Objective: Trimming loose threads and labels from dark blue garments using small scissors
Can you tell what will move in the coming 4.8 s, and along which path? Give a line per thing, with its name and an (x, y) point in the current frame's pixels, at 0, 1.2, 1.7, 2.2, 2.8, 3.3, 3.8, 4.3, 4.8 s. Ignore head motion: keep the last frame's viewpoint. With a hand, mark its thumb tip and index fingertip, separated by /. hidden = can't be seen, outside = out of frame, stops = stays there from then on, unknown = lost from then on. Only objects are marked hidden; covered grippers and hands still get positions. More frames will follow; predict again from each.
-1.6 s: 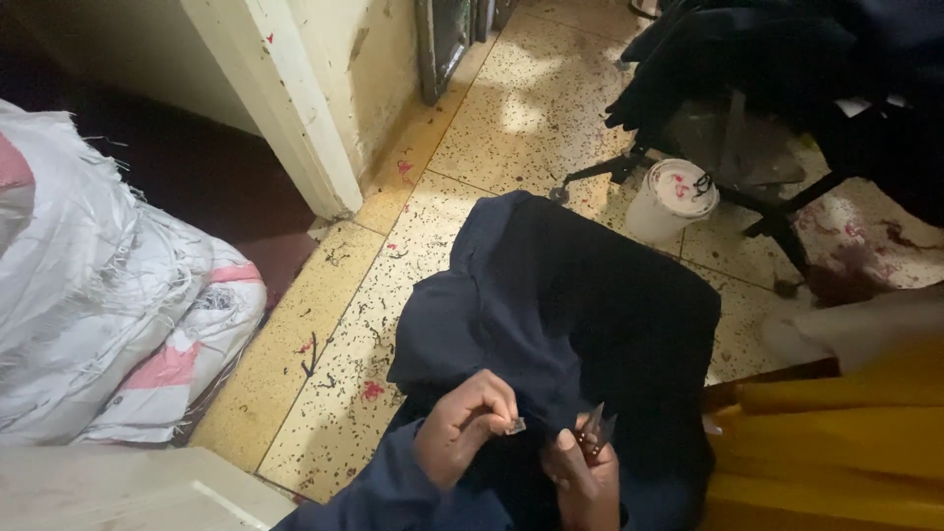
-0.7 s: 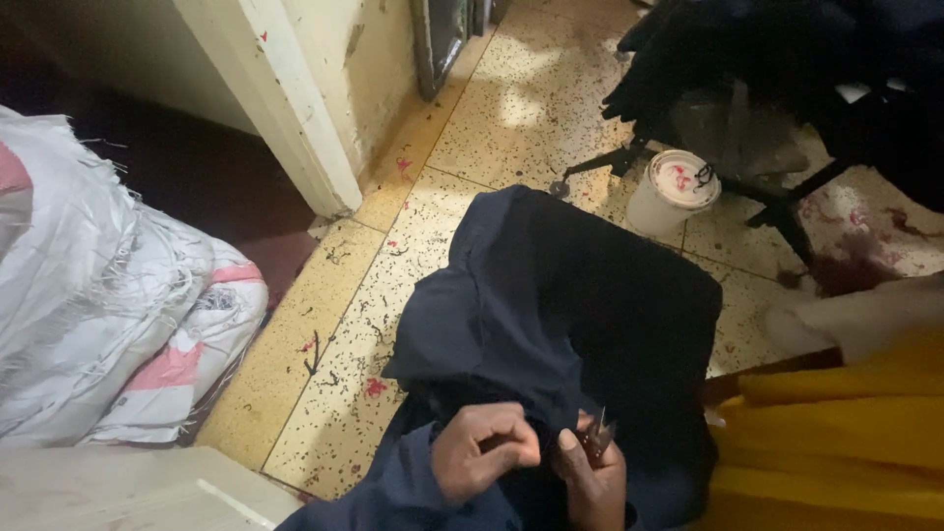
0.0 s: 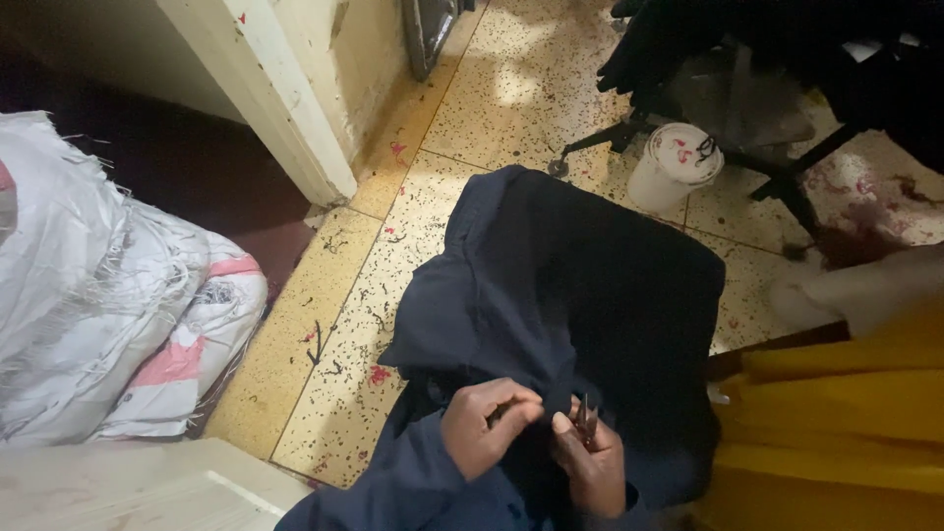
small thread snips: (584, 422) (553, 429) (544, 418) (531, 417) (560, 394) (564, 399) (623, 386) (649, 470) (661, 471)
dark blue shirt with white label: (543, 317) (572, 321) (571, 321) (574, 320) (563, 319) (550, 319) (546, 310) (553, 312) (561, 320)
left hand: (536, 405)/(538, 406) (512, 412)/(503, 435) (515, 419)/(509, 436) (515, 414)/(503, 434) (306, 302)/(261, 273) (477, 380)/(483, 346) (453, 365)/(439, 320) (361, 319)/(384, 298) (357, 307)/(380, 291)
right hand: (558, 418)/(551, 412) (532, 438)/(551, 424) (530, 423)/(541, 415) (523, 428)/(537, 417) (540, 389)/(532, 374) (538, 397)/(544, 397) (599, 381)/(605, 395) (614, 456)/(629, 431) (633, 470)/(632, 464)

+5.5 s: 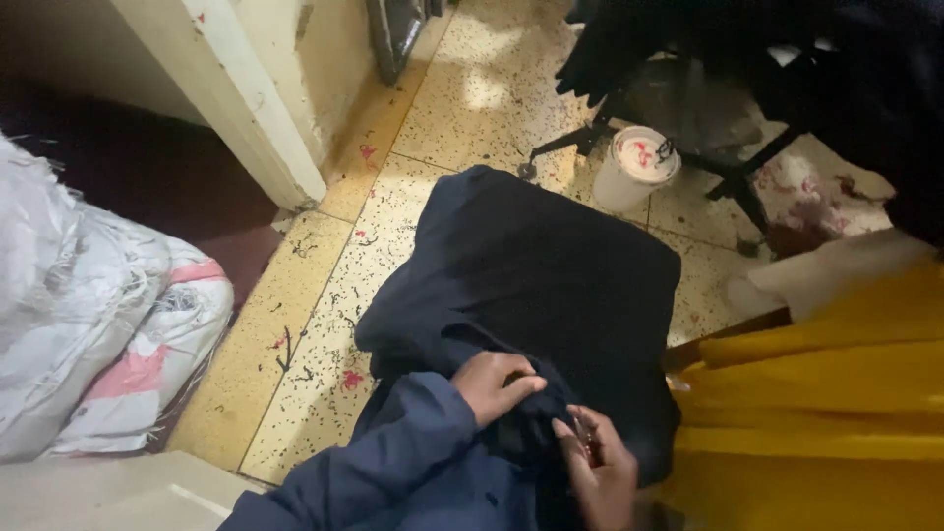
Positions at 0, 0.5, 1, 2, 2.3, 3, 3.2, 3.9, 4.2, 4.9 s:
small thread snips: (584, 435) (567, 444) (584, 446) (559, 434) (555, 434) (554, 452) (537, 474) (553, 448) (553, 449) (567, 446)
left hand: (541, 381)/(533, 387) (535, 398)/(530, 414) (528, 391)/(528, 400) (524, 397)/(531, 400) (526, 396)/(531, 403) (526, 398)/(529, 402) (527, 407)/(533, 407) (524, 398)/(530, 400) (521, 399)/(530, 397) (517, 420)/(538, 396)
right hand: (558, 432)/(568, 414) (548, 423)/(543, 444) (559, 439)/(567, 428) (543, 445)/(555, 426) (539, 447)/(556, 425) (537, 441)/(540, 437) (523, 466)/(516, 454) (536, 456)/(555, 443) (533, 449)/(553, 444) (547, 454)/(566, 420)

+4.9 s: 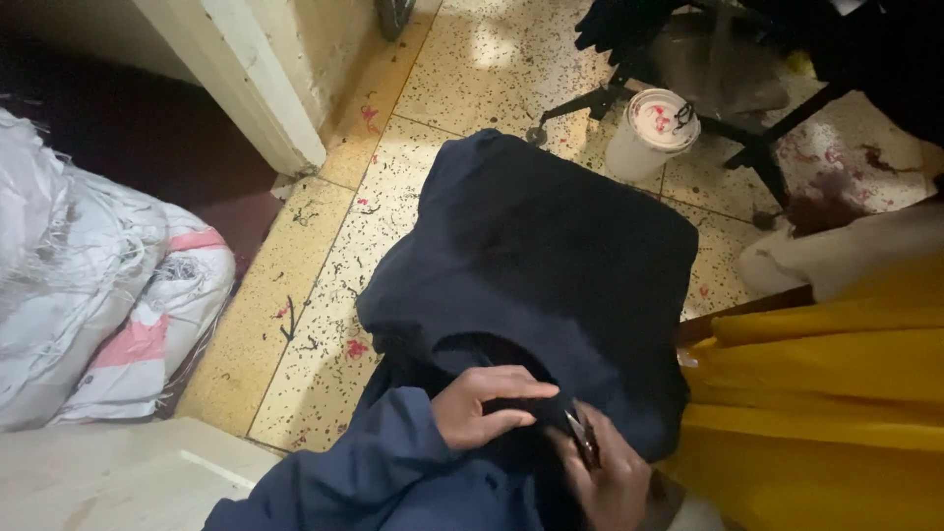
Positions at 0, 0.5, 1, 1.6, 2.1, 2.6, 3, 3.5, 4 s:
small thread snips: (581, 435) (661, 425) (726, 340) (608, 460) (624, 436) (621, 442) (612, 454) (572, 434) (602, 446)
dark blue shirt with white label: (534, 280) (536, 288) (561, 264) (564, 245) stops
dark blue shirt: hidden hidden (483, 378) (502, 359) (526, 368) (545, 365) (543, 361) (538, 355) (525, 357)
left hand: (533, 413)/(555, 388) (350, 289)/(382, 266) (465, 224)/(477, 205) (379, 292)/(384, 294) (491, 347)/(498, 331) (518, 357)/(523, 346) (522, 362)/(536, 370) (531, 408)/(550, 370) (531, 429)/(555, 418)
right hand: (560, 441)/(581, 408) (664, 432)/(666, 410) (706, 322)/(716, 314) (590, 455)/(591, 459) (612, 436)/(606, 424) (613, 438)/(607, 429) (604, 459)/(599, 449) (536, 429)/(553, 403) (566, 433)/(561, 444)

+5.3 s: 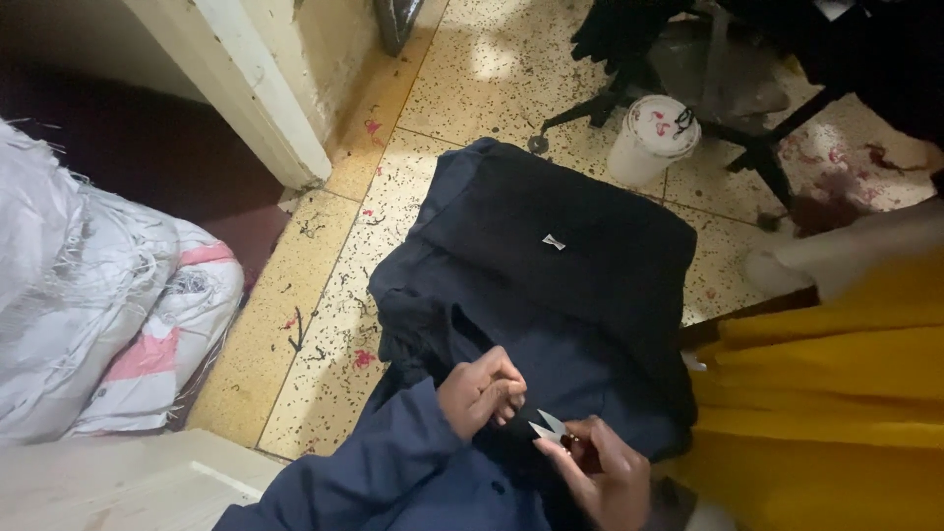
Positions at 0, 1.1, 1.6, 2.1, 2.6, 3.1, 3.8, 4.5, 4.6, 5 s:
small thread snips: (559, 434) (573, 438) (577, 435) (541, 414) (578, 417) (580, 417) (549, 437) (590, 424) (558, 421) (489, 363)
dark blue shirt: (531, 361) (532, 359) (533, 357) (525, 349) (532, 359) (530, 358) (528, 361) (512, 362) (512, 362) (465, 356)
left hand: (519, 379)/(517, 390) (516, 370)/(515, 379) (518, 369)/(517, 377) (515, 379)/(515, 385) (509, 360)/(505, 373) (515, 419)/(510, 427) (518, 434)/(514, 444) (361, 307)/(338, 273) (425, 328)/(423, 301) (432, 328)/(431, 339)
right hand: (540, 446)/(557, 436) (546, 444)/(558, 437) (520, 433)/(560, 420) (524, 410)/(538, 397) (546, 417)/(557, 423) (546, 418)/(554, 405) (535, 449)/(552, 425) (569, 429)/(589, 406) (542, 426)/(561, 403) (461, 364)/(476, 341)

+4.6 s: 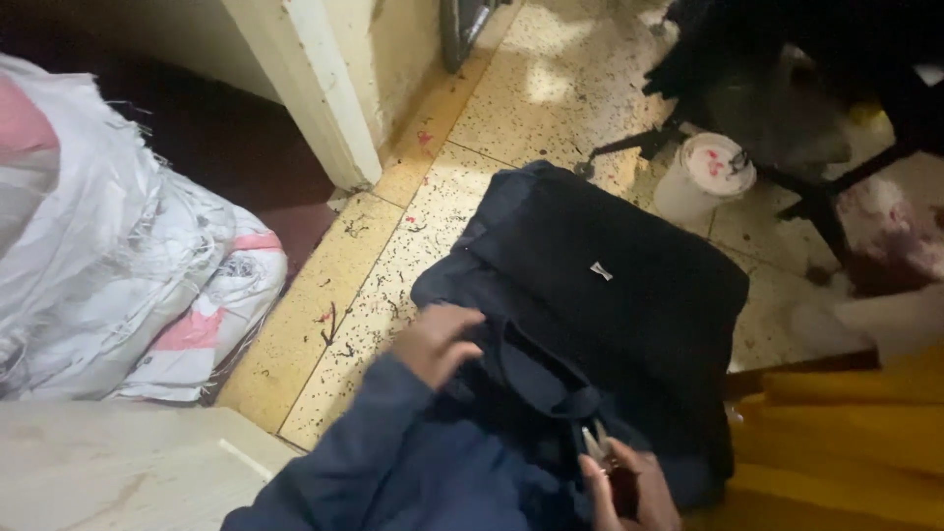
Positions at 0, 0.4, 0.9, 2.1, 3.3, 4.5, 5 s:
small thread snips: (602, 451) (535, 383) (526, 357) (520, 366) (505, 385) (488, 371) (561, 367)
dark blue shirt: (558, 386) (512, 372) (499, 371) (494, 355) (517, 356) (520, 348) (532, 359)
left hand: (475, 340)/(475, 313) (482, 341)/(478, 352) (453, 335)/(452, 341) (468, 335)/(468, 336) (472, 356)/(468, 367) (456, 348)/(455, 355) (392, 293)/(373, 277)
right hand: (585, 453)/(606, 434) (509, 381)/(523, 359) (516, 363)/(518, 353) (493, 367)/(495, 351) (490, 396)/(503, 377) (472, 378)/(483, 373) (548, 371)/(558, 364)

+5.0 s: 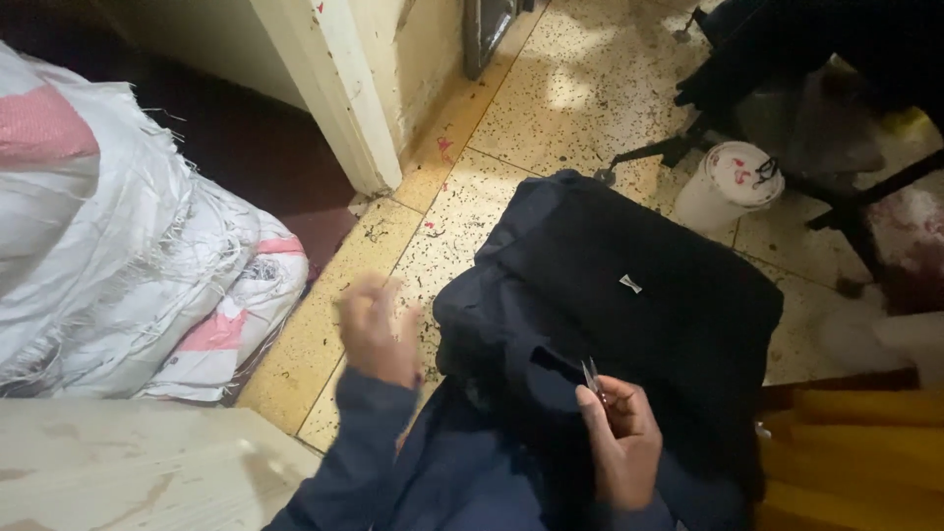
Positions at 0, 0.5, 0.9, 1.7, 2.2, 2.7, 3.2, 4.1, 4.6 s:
small thread snips: (594, 385) (565, 414) (545, 444) (588, 431) (567, 426) (614, 428) (580, 416) (599, 402) (618, 388)
dark blue shirt: (563, 376) (569, 374) (580, 388) (570, 382) (575, 375) (572, 379) (581, 375) (572, 371) (571, 376)
left hand: (424, 305)/(407, 289) (518, 351)/(510, 353) (524, 337)/(518, 347) (531, 346)/(525, 357) (530, 349)/(527, 357) (533, 357)/(532, 366) (534, 360)/(533, 365) (552, 380)/(562, 387) (533, 374)/(542, 370)
right hand: (581, 389)/(590, 382) (541, 421)/(557, 394) (547, 456)/(542, 441) (570, 414)/(570, 403) (542, 416)/(565, 390) (589, 403)/(588, 401) (564, 425)/(577, 413) (579, 395)/(565, 398) (602, 385)/(588, 390)

